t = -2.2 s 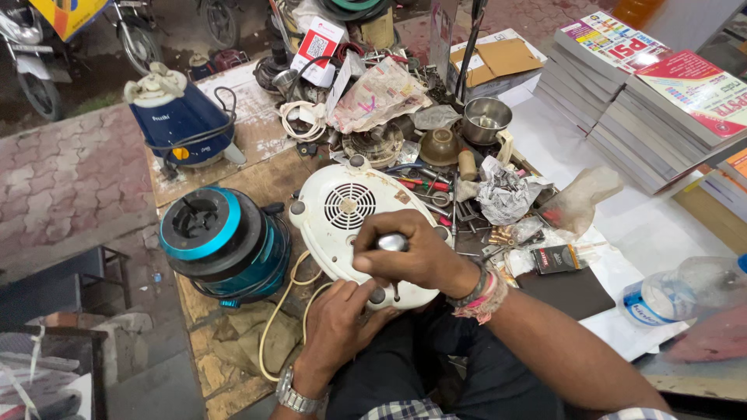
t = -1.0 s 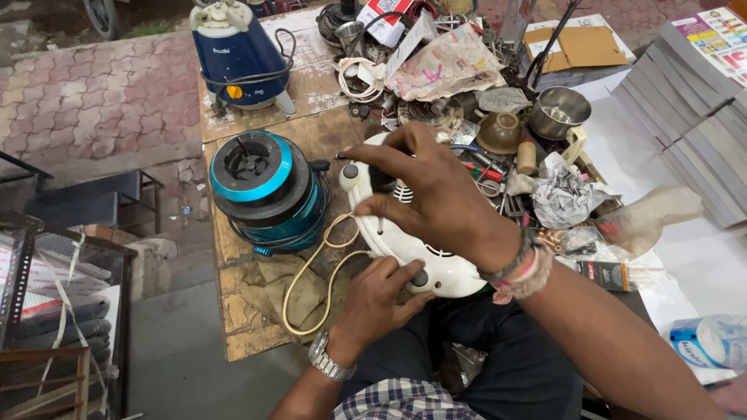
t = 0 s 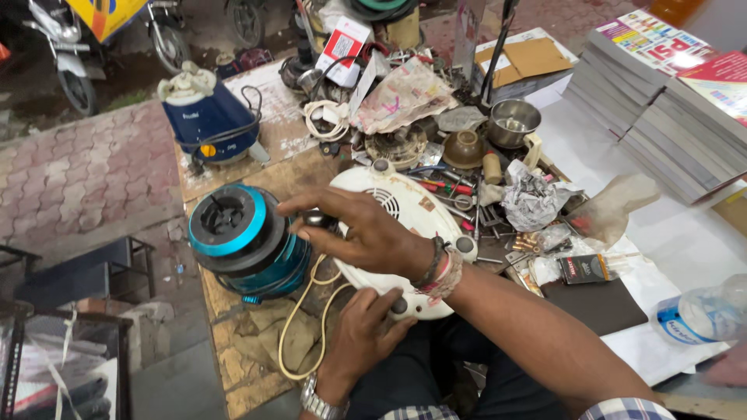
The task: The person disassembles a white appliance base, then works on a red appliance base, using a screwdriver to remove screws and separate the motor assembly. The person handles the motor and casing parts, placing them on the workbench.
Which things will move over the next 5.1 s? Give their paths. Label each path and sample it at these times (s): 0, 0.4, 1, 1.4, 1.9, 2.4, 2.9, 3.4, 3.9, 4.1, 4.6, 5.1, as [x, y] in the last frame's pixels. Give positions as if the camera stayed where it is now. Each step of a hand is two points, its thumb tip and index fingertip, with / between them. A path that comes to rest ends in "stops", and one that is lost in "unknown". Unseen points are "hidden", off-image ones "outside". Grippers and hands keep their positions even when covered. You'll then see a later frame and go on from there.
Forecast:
white vented base cover: [394, 228] [392, 266] [348, 247] [357, 228] [361, 230] [363, 229] [360, 228] [355, 229] [357, 230] [359, 230] [366, 246] [376, 267]
black-handled screwdriver: [320, 222] [315, 191] [311, 156] [308, 138] [309, 139] [298, 136] [299, 129] [291, 125] [285, 132] [334, 96] [493, 180] [521, 197]
left hand: [412, 322]/[401, 290] [372, 327]/[366, 293] [310, 235]/[298, 207] [333, 201]/[324, 176] [341, 163]/[340, 164] [339, 164]/[337, 160] [336, 162]/[336, 157] [331, 164]/[323, 166] [337, 171]/[326, 176] [350, 191]/[334, 185] [368, 207]/[353, 189] [383, 233]/[365, 205]
right hand: [299, 237]/[278, 205] [313, 250]/[320, 234] [271, 182]/[262, 148] [319, 151]/[292, 120] [291, 130]/[305, 104] [297, 137]/[301, 131] [297, 140]/[281, 124] [283, 137]/[298, 109] [281, 140]/[262, 111] [332, 114]/[322, 67] [491, 186]/[507, 138] [524, 207]/[553, 162]

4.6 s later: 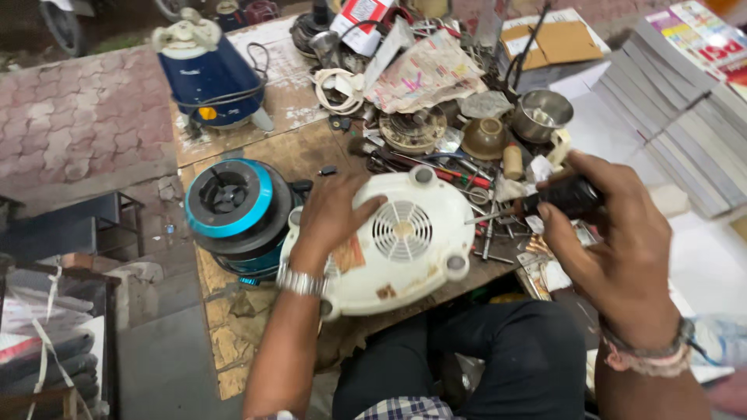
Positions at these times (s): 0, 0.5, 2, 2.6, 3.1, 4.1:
white vented base cover: [379, 243] [391, 271] [377, 219] [369, 229] [368, 226] [369, 223]
black-handled screwdriver: [549, 201] [583, 227] [404, 261] [478, 241] [481, 224] [508, 160]
left hand: [385, 200]/[368, 177] [402, 235]/[382, 200] [375, 180]/[358, 163] [347, 299]/[332, 280] [345, 297]/[327, 274] [320, 267]/[321, 251]
right hand: [543, 206]/[576, 154] [582, 237]/[636, 195] [370, 281]/[367, 273] [433, 244]/[436, 230] [450, 243]/[462, 202] [502, 171]/[502, 133]

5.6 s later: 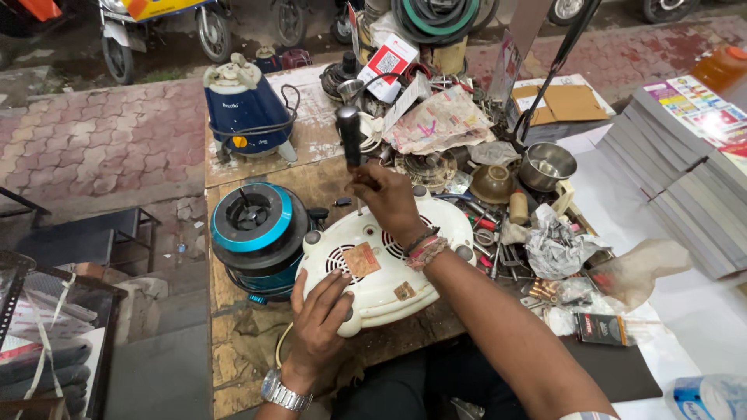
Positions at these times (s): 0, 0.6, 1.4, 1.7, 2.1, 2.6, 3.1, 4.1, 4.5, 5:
white vented base cover: [381, 261] [388, 258] [386, 255] [382, 256] [365, 208] [365, 182] [404, 130] [400, 162] stops
black-handled screwdriver: [353, 154] [343, 154] [346, 150] [357, 132] [545, 114] [521, 278] [506, 289] [507, 289] [496, 286] [510, 285]
left hand: [344, 310]/[349, 296] [348, 307]/[352, 294] [349, 304]/[351, 290] [342, 293]/[345, 283] [305, 249]/[300, 237] [300, 209]/[298, 191] [368, 141]/[375, 127] [358, 208]/[355, 199] [276, 319]/[295, 305] [344, 329]/[343, 310]
right hand: [352, 188]/[352, 177] [351, 188]/[350, 173] [345, 181]/[350, 158] [355, 163]/[361, 151] [497, 127]/[536, 96] [499, 273]/[506, 267] [483, 283]/[487, 279] [485, 281]/[490, 275] [474, 287]/[486, 276] [489, 284]/[509, 266]

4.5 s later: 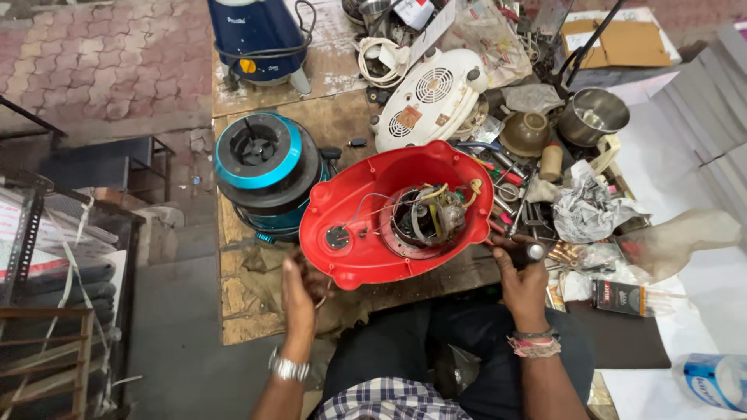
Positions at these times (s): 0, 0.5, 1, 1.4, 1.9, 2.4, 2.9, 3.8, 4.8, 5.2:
red mixer housing with motor: [394, 216] [416, 224] [430, 233] [430, 233] [424, 230] [429, 233] [428, 231] [429, 230] [427, 229] [434, 227]
black-handled screwdriver: [522, 251] [538, 251] [549, 259] [536, 304] [352, 197] [361, 199] [357, 200] [358, 199] [355, 200] [382, 207]
metal motor bracket: [437, 216] [437, 216] [437, 216] [437, 216] [434, 194] [424, 202] [445, 233] [495, 166] [517, 210] [517, 210]
left hand: [285, 263]/[306, 250] [352, 281]/[354, 261] [392, 341]/[384, 343] [454, 377]/[454, 304] [373, 237]/[346, 220] [374, 236]/[356, 215] [371, 235]/[355, 216] [372, 236]/[356, 216] [366, 235]/[349, 216] [366, 243]/[362, 223]
right hand: [497, 250]/[512, 239] [515, 247]/[540, 230] [528, 256]/[578, 237] [511, 318]/[579, 274] [453, 207]/[454, 178] [441, 198]/[440, 173] [497, 221]/[498, 187] [505, 208]/[512, 176] [540, 220]/[550, 206] [560, 236]/[577, 219]

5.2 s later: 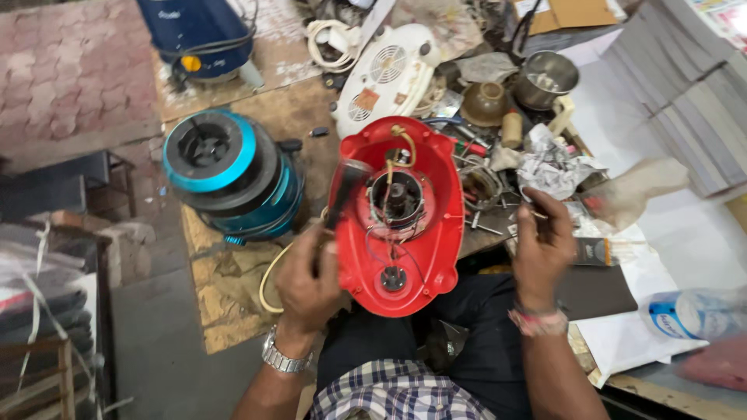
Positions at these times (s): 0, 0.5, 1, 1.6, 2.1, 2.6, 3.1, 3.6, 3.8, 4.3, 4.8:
red mixer housing with motor: [398, 216] [398, 216] [394, 218] [397, 219] [394, 220] [396, 218] [396, 216] [396, 216] [403, 221] [409, 224] [413, 224]
black-handled screwdriver: [341, 204] [506, 298] [498, 272] [491, 251] [453, 185] [450, 199] [471, 206] [449, 216] [461, 213] [472, 223] [471, 223]
left hand: [330, 243]/[322, 224] [410, 295]/[401, 268] [409, 267]/[399, 227] [381, 262]/[366, 237] [392, 263]/[370, 239] [394, 262]/[372, 238] [393, 261]/[373, 235] [384, 262]/[375, 242] [388, 271]/[381, 256] [386, 275]/[385, 263] [390, 274]/[387, 263]
right hand: [522, 207]/[535, 188] [509, 315]/[539, 274] [499, 290]/[536, 261] [493, 261]/[521, 236] [449, 190]/[461, 165] [444, 207]/[442, 184] [467, 214]/[490, 178] [448, 223]/[457, 182] [460, 217]/[477, 176] [469, 230]/[483, 196] [465, 231]/[478, 197]

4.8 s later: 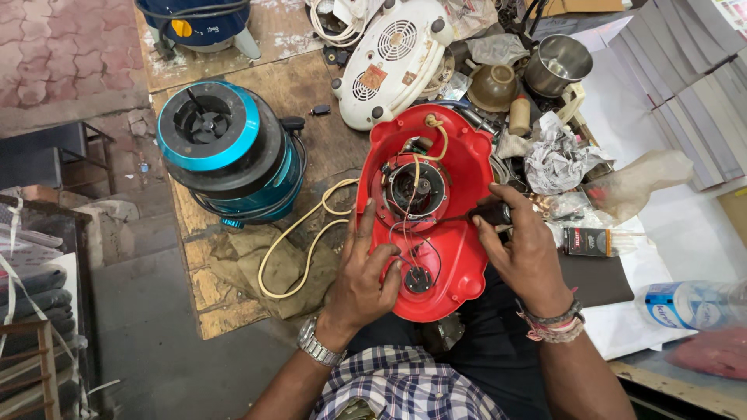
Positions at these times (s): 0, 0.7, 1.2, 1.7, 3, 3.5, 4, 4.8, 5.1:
red mixer housing with motor: [424, 212] [423, 212] [406, 202] [407, 203] [402, 206] [398, 208] [396, 210] stops
black-handled screwdriver: [486, 213] [466, 242] [473, 212] [447, 213] [438, 210] [426, 211] [425, 217] [420, 220] [439, 215]
left hand: [397, 263]/[394, 251] [398, 263]/[393, 250] [379, 250]/[376, 230] [379, 246]/[367, 213] [375, 245]/[360, 208] [374, 246]/[355, 209] [373, 249]/[355, 211] [367, 244]/[327, 206] [422, 321]/[416, 291]
right hand: [477, 222]/[495, 187] [466, 257]/[453, 230] [455, 219]/[458, 197] [461, 188]/[451, 199] [443, 207]/[469, 194] [439, 217]/[417, 209] [432, 202]/[445, 149] [438, 215]/[470, 191] [444, 225]/[426, 184]

